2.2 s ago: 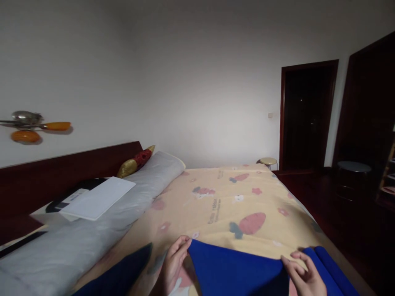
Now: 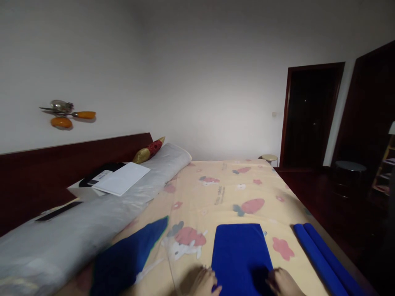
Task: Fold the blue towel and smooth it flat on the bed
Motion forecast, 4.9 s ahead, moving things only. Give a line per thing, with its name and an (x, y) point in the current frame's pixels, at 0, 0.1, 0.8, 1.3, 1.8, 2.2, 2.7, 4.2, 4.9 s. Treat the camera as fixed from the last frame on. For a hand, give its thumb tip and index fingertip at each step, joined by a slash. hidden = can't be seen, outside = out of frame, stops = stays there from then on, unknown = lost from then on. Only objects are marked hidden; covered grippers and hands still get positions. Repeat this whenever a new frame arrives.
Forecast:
left hand: (221, 284)/(220, 286) (226, 267)/(229, 259) (233, 292)/(237, 270) outside/(231, 272) outside/(233, 268) outside/(240, 274) outside/(240, 274) outside/(244, 277) outside/(245, 280)
right hand: (269, 277)/(270, 287) (259, 269)/(255, 265) (243, 292)/(239, 273) (254, 290)/(251, 271) (253, 283)/(249, 265) (245, 295)/(238, 275) outside/(239, 275) outside/(241, 278) outside/(243, 281)

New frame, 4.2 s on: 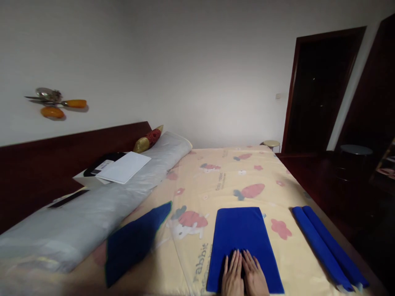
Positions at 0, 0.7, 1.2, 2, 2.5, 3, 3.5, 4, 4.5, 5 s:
blue towel: (243, 244) (243, 244) (243, 245) (242, 245) (242, 242) (241, 240) (240, 236) (239, 227) (239, 225) (239, 222)
left hand: (234, 280)/(242, 256) (237, 281)/(242, 258) (220, 284)/(228, 258) (227, 273)/(229, 252) (241, 269)/(242, 249) (221, 260)/(226, 242) (222, 245)/(223, 231) (235, 227)/(240, 215) (225, 215)/(223, 205) (234, 215)/(235, 205)
right hand: (247, 273)/(239, 256) (249, 276)/(241, 258) (260, 279)/(254, 259) (263, 270)/(257, 253) (245, 266)/(240, 250) (254, 257)/(251, 243) (257, 243)/(257, 231) (239, 233)/(234, 222) (250, 216)/(253, 207) (241, 218)/(241, 209)

